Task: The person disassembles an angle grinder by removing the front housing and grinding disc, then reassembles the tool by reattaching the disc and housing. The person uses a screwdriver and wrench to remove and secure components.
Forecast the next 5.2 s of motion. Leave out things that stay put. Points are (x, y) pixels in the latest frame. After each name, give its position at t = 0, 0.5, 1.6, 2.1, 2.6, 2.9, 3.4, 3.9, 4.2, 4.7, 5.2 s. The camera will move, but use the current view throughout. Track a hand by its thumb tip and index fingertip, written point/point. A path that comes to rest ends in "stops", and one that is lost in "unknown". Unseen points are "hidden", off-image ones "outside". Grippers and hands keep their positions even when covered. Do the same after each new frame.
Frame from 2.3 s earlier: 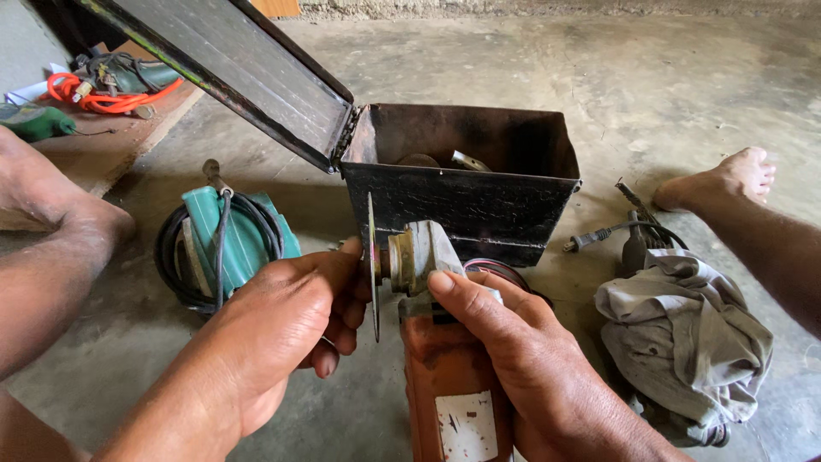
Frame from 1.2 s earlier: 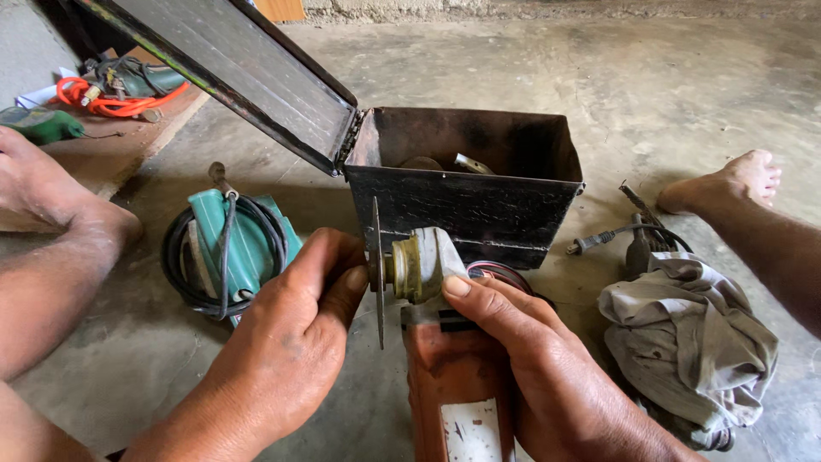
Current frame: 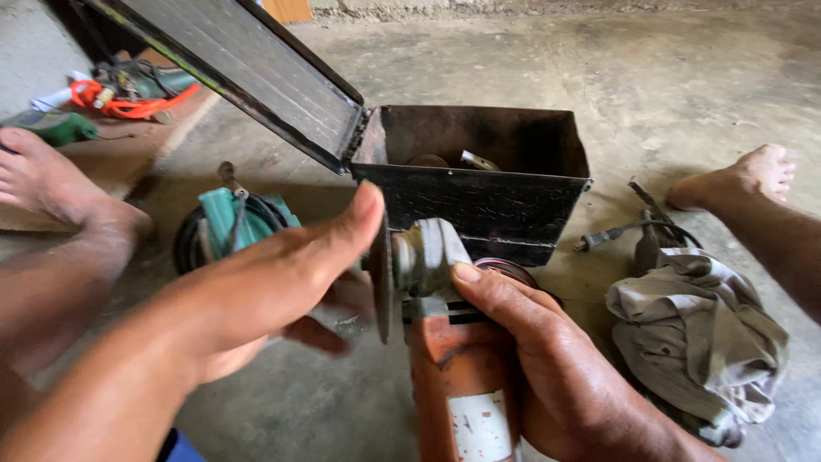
grey grinder gear head with disc: (413, 262) (413, 258) (415, 268) (416, 266) (417, 267) (410, 268) (410, 268) (419, 268) (410, 269) (413, 268) (397, 269)
left hand: (366, 215)/(386, 246) (380, 234)/(372, 207) (381, 231)/(378, 230) (380, 246)/(372, 214) (401, 283)/(388, 187) (365, 204)/(380, 271) (362, 192)/(386, 262) (403, 254)/(393, 207) (367, 188)/(391, 259) (359, 191)/(387, 258) (332, 160)/(377, 247)
right hand: (467, 272)/(446, 286) (463, 273)/(446, 292) (459, 278)/(441, 303) (457, 279)/(439, 309) (457, 275)/(445, 309) (457, 281)/(447, 322) (456, 273)/(432, 299) (457, 277)/(438, 304) (436, 305)/(424, 309) (432, 323)/(431, 298) (422, 367)/(434, 287)

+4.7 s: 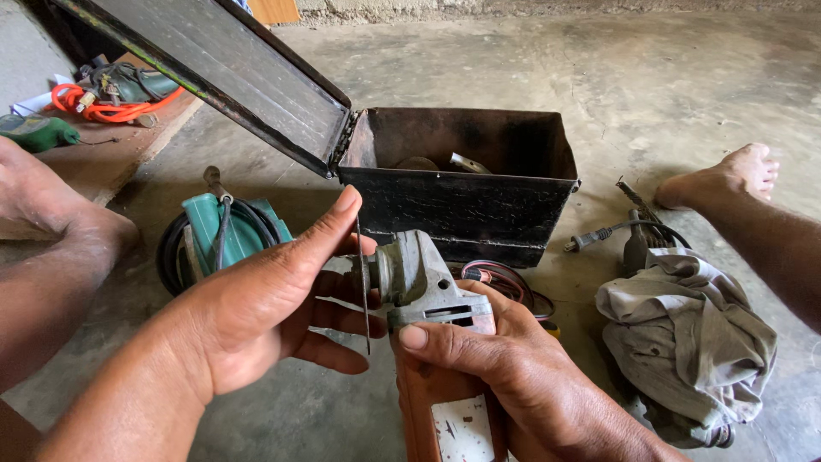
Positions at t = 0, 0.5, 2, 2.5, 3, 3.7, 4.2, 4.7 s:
orange angle grinder body: (449, 400) (443, 411) (392, 386) (421, 404) (412, 407) (406, 399) (448, 367) (463, 348)
grey grinder gear head with disc: (398, 275) (381, 275) (305, 300) (332, 320) (309, 333) (286, 300) (262, 264) (265, 261)
left hand: (341, 197)/(372, 264) (311, 165)/(362, 253) (298, 277)/(342, 264) (367, 285)/(361, 315) (350, 303)/(357, 333) (305, 265)/(320, 293) (278, 227)/(290, 251) (283, 219)/(288, 241)
right hand: (417, 331)/(418, 304) (406, 376)/(420, 292) (369, 459)/(316, 405) (416, 362)/(372, 367) (420, 368)/(365, 393) (407, 436)/(350, 378) (422, 326)/(396, 308) (435, 286)/(422, 300)

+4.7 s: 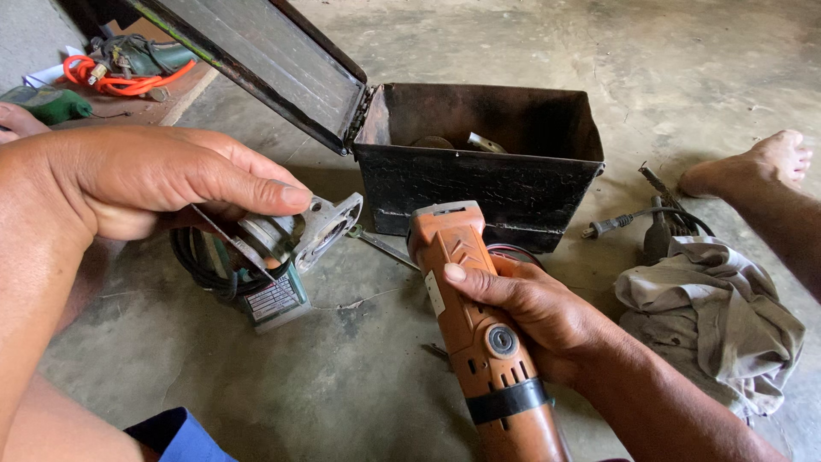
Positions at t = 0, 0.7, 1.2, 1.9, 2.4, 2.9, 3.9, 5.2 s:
orange angle grinder body: (481, 331) (483, 328) (484, 319) (466, 269) (464, 310) (471, 305) (464, 304) (522, 276)
left hand: (301, 194)/(305, 217) (300, 200)/(310, 222) (304, 201)/(313, 226) (298, 192)/(306, 213) (308, 209)/(318, 231) (308, 210)/(316, 232) (303, 213)/(314, 225) (296, 204)/(309, 224)
right hand: (454, 267)/(439, 281) (475, 240)/(442, 277) (471, 232)/(438, 273) (465, 174)/(425, 211) (471, 206)/(422, 236) (468, 207)/(431, 238) (440, 253)/(428, 247) (565, 165)/(471, 186)

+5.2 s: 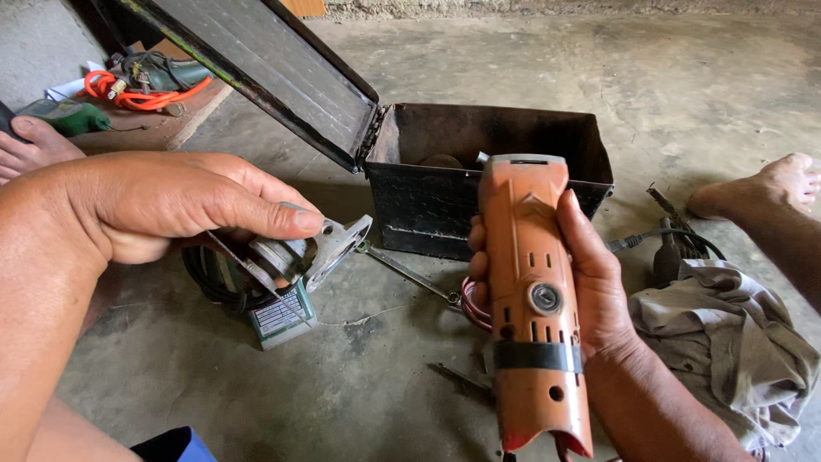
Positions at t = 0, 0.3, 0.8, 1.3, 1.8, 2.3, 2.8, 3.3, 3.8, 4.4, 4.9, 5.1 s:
orange angle grinder body: (532, 298) (552, 290) (526, 300) (482, 340) (484, 342) (471, 352) (485, 333) (625, 291) (590, 295) (488, 324) (465, 342) (456, 350)
left hand: (309, 222)/(320, 240) (310, 224)/(320, 242) (309, 221)/(320, 240) (305, 221)/(317, 239) (307, 221)/(319, 235) (312, 223)/(322, 240) (303, 211)/(311, 231) stops
right hand: (576, 189)/(481, 207) (588, 181)/(497, 199) (534, 212)/(477, 230) (447, 289)/(443, 292) (447, 300)/(440, 300) (431, 315)/(423, 311) (494, 237)/(415, 278) (628, 178)/(542, 214) (636, 171)/(501, 221) (513, 223)/(436, 273) (449, 308)/(423, 308) (426, 333)/(410, 305)

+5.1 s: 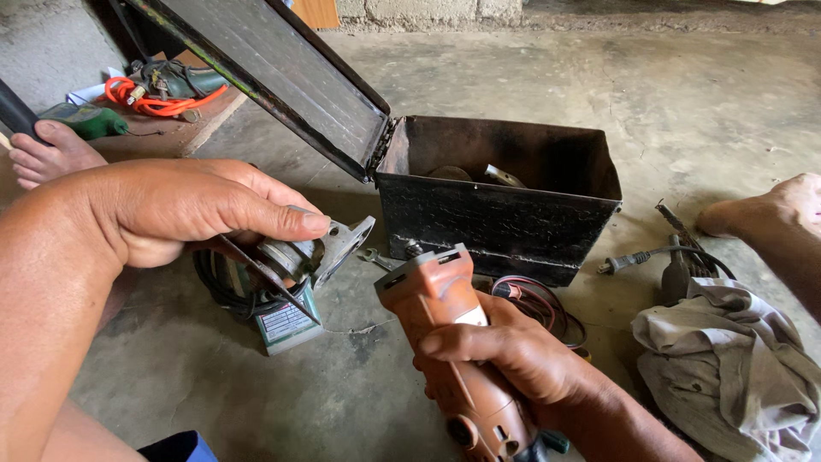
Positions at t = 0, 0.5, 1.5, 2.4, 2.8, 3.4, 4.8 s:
orange angle grinder body: (462, 362) (471, 355) (485, 347) (478, 348) (495, 340) (556, 78) (469, 336)
grey grinder gear head with disc: (294, 259) (292, 256) (291, 254) (284, 250) (288, 246) (283, 238) (292, 237)
left hand: (314, 223)/(323, 237) (312, 219)/(319, 235) (310, 218)/(318, 235) (306, 213)/(309, 237) (295, 209)/(304, 223) (297, 200)/(300, 215) (303, 197)/(313, 209)
right hand: (432, 344)/(416, 315) (435, 327)/(433, 307) (454, 298)/(456, 281) (480, 283)/(437, 277) (494, 246)/(434, 270) outside/(507, 1) (467, 356)/(414, 300)

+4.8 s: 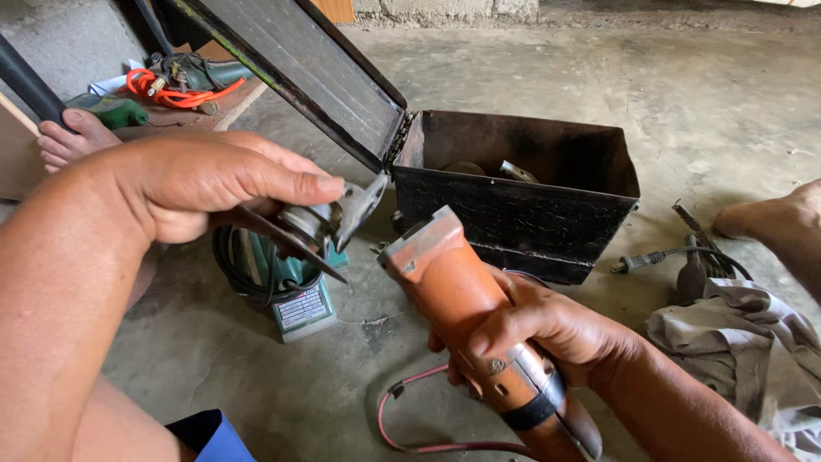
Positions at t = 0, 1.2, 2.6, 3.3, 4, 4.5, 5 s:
orange angle grinder body: (485, 327) (462, 344) (463, 361) (458, 359) (449, 358) (453, 351) (461, 345)
grey grinder gear head with disc: (312, 227) (319, 274) (323, 288) (326, 285) (320, 285) (285, 233) (275, 223)
left hand: (324, 187)/(332, 201) (357, 240)/(365, 264) (366, 262)/(368, 289) (365, 271)/(373, 278) (371, 274)/(375, 268) (305, 213)/(319, 197) (293, 204)/(300, 189)
right hand: (483, 346)/(430, 292) (462, 365)/(418, 324) (449, 285)/(395, 346) (449, 286)/(404, 353) (449, 291)/(405, 360) (440, 321)/(416, 333) (468, 262)/(419, 290)

